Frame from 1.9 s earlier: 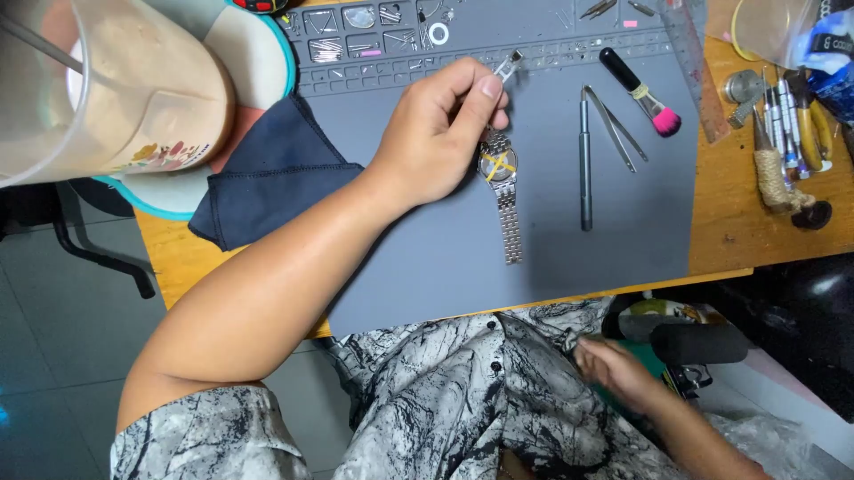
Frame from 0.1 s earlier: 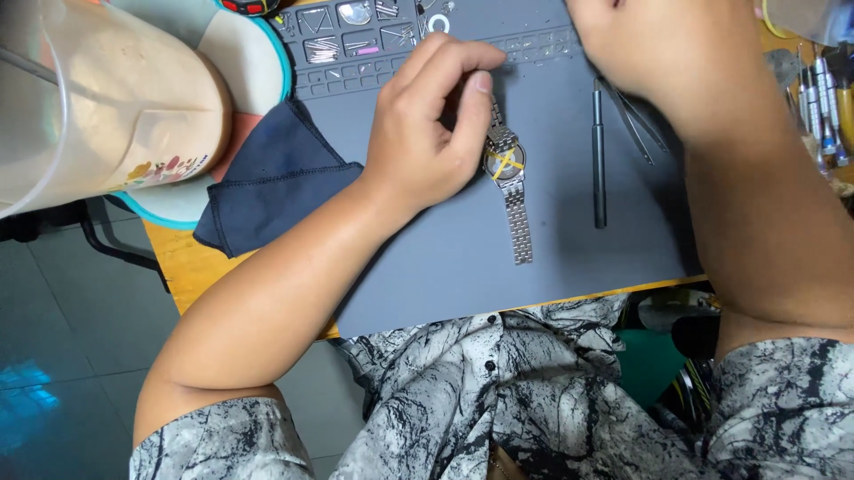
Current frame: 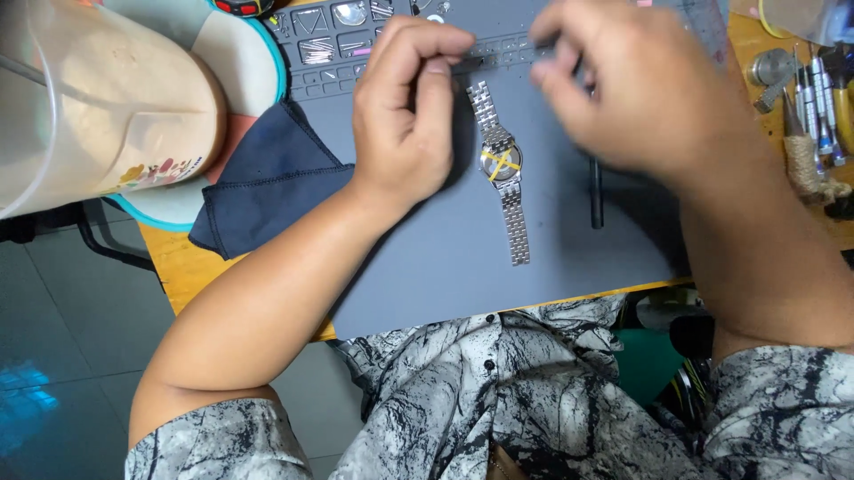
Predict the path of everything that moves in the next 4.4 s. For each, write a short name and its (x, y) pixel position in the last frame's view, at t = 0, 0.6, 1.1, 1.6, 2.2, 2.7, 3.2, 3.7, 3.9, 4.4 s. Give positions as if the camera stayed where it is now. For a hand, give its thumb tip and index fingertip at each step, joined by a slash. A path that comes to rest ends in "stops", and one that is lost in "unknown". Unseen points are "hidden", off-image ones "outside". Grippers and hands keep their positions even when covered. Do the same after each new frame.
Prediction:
silver watch with yellow rubber band: (500, 161) (524, 141) (516, 129) (515, 155) (483, 172) (478, 148) stops
dark gray spring bar tool: (596, 180) (596, 180) (596, 180) (596, 180) (610, 114) (597, 148) (632, 133) (602, 163) (597, 164) (608, 152)
left hand: (437, 57)/(468, 50) (502, 97)/(474, 99) (544, 145)/(533, 139) (532, 170)/(536, 185) (502, 193)/(490, 194) (500, 161)/(496, 169) (499, 149)/(481, 161) (499, 156)/(489, 155) stops
right hand: (529, 113)/(518, 77) (531, 106)/(532, 91) (568, 89)/(587, 81) (604, 89)/(641, 82) (598, 111)/(591, 92) (561, 123)/(550, 95) (520, 132)/(524, 123) (516, 144)/(524, 137) (512, 146)/(531, 137) (514, 140)/(536, 134)

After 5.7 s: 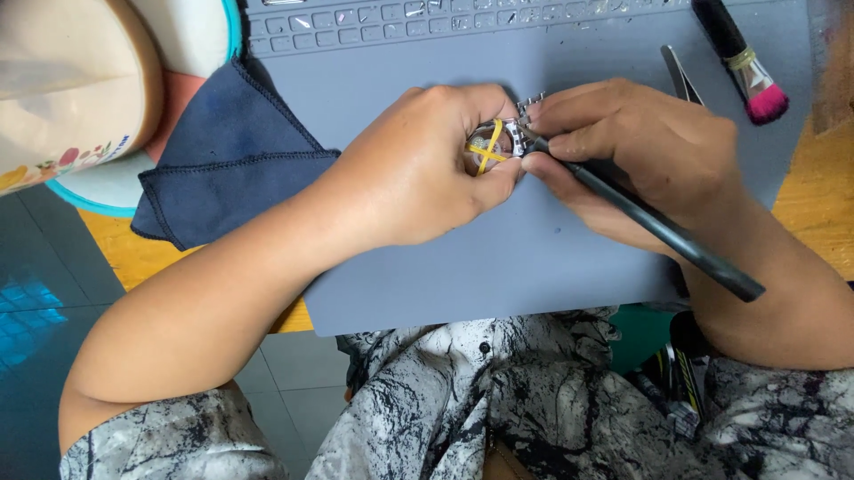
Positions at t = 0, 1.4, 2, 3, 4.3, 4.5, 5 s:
silver watch with yellow rubber band: (490, 147) (481, 179) (480, 184) (478, 193) (513, 116) (513, 117) (522, 131)
dark gray spring bar tool: (643, 216) (653, 211) (652, 193) (650, 196) (659, 215) (655, 215) (745, 186)
left hand: (516, 163)/(500, 160) (496, 194)/(472, 191) (503, 206)/(473, 196) (500, 217)/(472, 202) (545, 126)/(557, 81) (545, 124)/(554, 80) (557, 145)/(567, 126)
right hand: (525, 161)/(563, 152) (529, 198)/(555, 196) (540, 197)/(563, 184) (529, 204)/(560, 196) (561, 155)/(591, 142) (559, 156)/(594, 144) (662, 154)/(644, 89)

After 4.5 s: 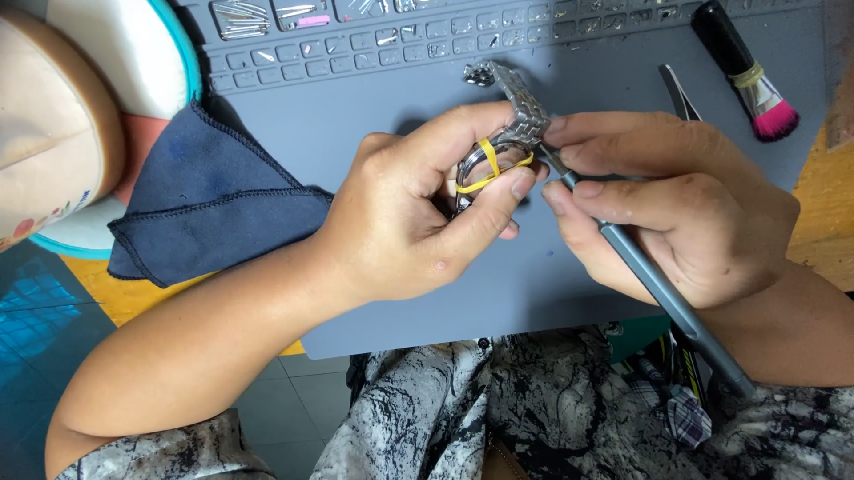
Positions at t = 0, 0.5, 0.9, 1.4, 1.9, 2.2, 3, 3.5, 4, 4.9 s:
silver watch with yellow rubber band: (491, 169) (499, 189) (494, 214) (489, 184) (488, 187) (490, 197) (545, 191) (619, 171) (570, 209) (540, 154)
dark gray spring bar tool: (643, 269) (737, 255) (652, 225) (617, 220) (610, 223) (623, 228) (697, 230) (726, 227) (654, 243) (660, 280)
silver metal watch band half: hidden hidden hidden hidden hidden hidden (500, 87) (575, 132) (495, 225) (463, 183)
left hand: (524, 179)/(534, 129) (535, 208)/(548, 181) (527, 231)/(530, 221) (499, 200)/(497, 198) (503, 201)/(494, 206) (512, 200)/(500, 227) (528, 235)/(575, 107) (528, 274)/(499, 178) (529, 242)/(490, 245) (506, 189)/(460, 211)
right hand: (544, 198)/(579, 193) (649, 215)/(633, 135) (531, 221)/(546, 180) (534, 191)/(543, 181) (529, 195)/(538, 181) (541, 210)/(555, 198) (570, 228)/(621, 115) (607, 207)/(622, 150) (581, 200)/(561, 182) (535, 206)/(560, 206)

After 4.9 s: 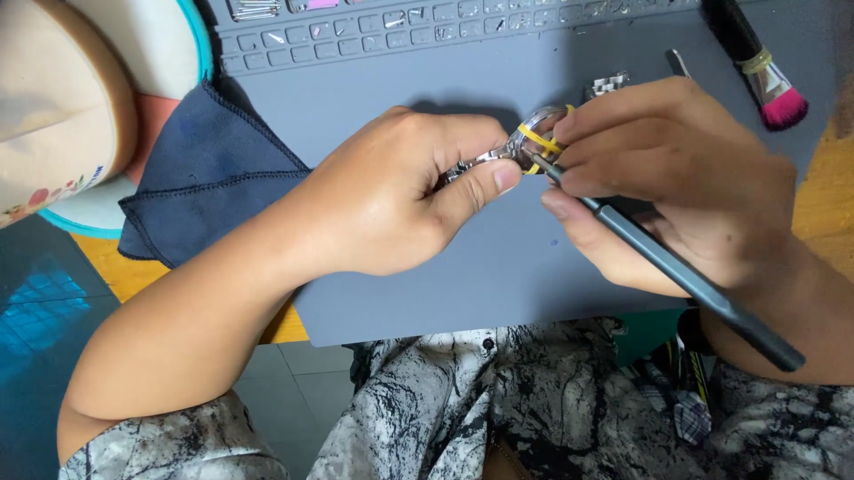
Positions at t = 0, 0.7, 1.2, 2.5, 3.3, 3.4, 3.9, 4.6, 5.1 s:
silver watch with yellow rubber band: (544, 137) (544, 140) (542, 140) (540, 155) (542, 161) (543, 161) (538, 183) (543, 182) (545, 203)
dark gray spring bar tool: (660, 259) (637, 269) (627, 269) (649, 270) (674, 272) (668, 271) (599, 223) (615, 216) (616, 238)
silver metal watch band half: (470, 165) (467, 165) (465, 164) (468, 174) (469, 178) (469, 178) (472, 185) (474, 178) (476, 194)
left hand: (511, 171)/(466, 194) (510, 177)/(469, 199) (509, 177)/(465, 198) (509, 185)/(458, 203) (513, 193)/(463, 207) (513, 194)/(463, 207) (514, 197)/(463, 211) (512, 193)/(474, 208) (517, 207)/(472, 228)
right hand: (539, 188)/(563, 187) (522, 198)/(559, 186) (527, 189)/(544, 184) (526, 203)/(553, 203) (536, 201)/(559, 214) (535, 202)/(556, 214) (545, 165)/(544, 174) (549, 160)/(559, 171) (549, 181)/(554, 201)

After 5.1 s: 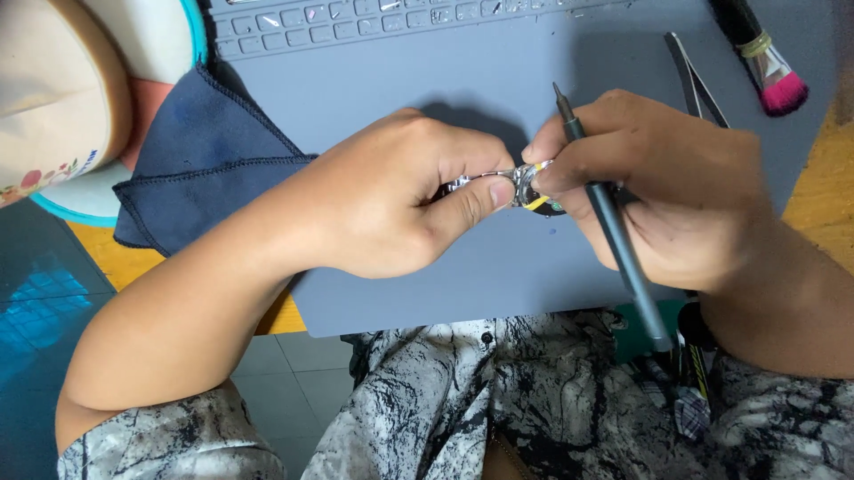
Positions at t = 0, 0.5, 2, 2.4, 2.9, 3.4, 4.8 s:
silver watch with yellow rubber band: (539, 187) (528, 152) (558, 161) (559, 163) (563, 162) (562, 158) (554, 142)
dark gray spring bar tool: (610, 220) (603, 197) (709, 256) (707, 256) (700, 271) (700, 258) (693, 275)
silver metal watch band half: (470, 179) hidden (470, 161) (472, 163) (471, 159) (470, 159) (459, 143)
left hand: (511, 190)/(466, 213) (501, 162)/(464, 175) (512, 176)/(493, 197) (516, 177)/(490, 198) (515, 176)/(502, 193) (513, 177)/(496, 193) (500, 159)/(479, 187)
right hand: (543, 165)/(547, 184) (532, 150)/(548, 148) (574, 225)/(571, 191) (568, 224)/(570, 191) (575, 224)/(574, 212) (576, 231)/(575, 207) (555, 219)/(565, 202)

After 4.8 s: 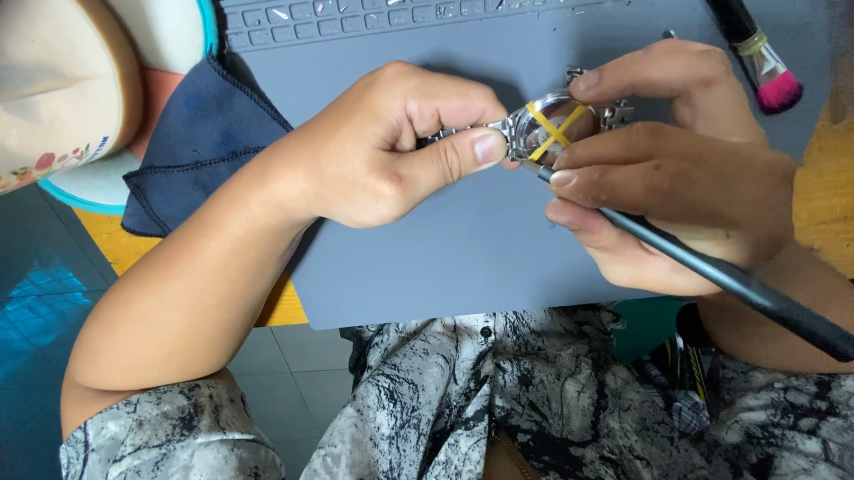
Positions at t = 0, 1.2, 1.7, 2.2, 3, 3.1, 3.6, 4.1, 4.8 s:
silver watch with yellow rubber band: (554, 129) (511, 180) stops
dark gray spring bar tool: (687, 257) (607, 157) (597, 168) (590, 153) (591, 154) (591, 154) (632, 126) (668, 156) (677, 152)
silver metal watch band half: (462, 131) (479, 137) (478, 139) (478, 137) (480, 139) (479, 140) (496, 125) (538, 117) (550, 126)
left hand: (502, 145)/(480, 174) (518, 147)/(505, 172) (515, 150)/(516, 167) (519, 149)/(523, 164) (520, 152)/(531, 163) (523, 153)/(533, 163) (526, 138)/(544, 147) (528, 135)/(562, 103) (537, 149)/(568, 107)
right hand: (555, 204)/(564, 189) (524, 151)/(535, 152) (530, 154)/(533, 159) (529, 151)/(536, 156) (528, 153)/(537, 158) (529, 150)/(536, 160) (540, 160)/(588, 138) (571, 155)/(662, 128) (579, 145)/(666, 103)

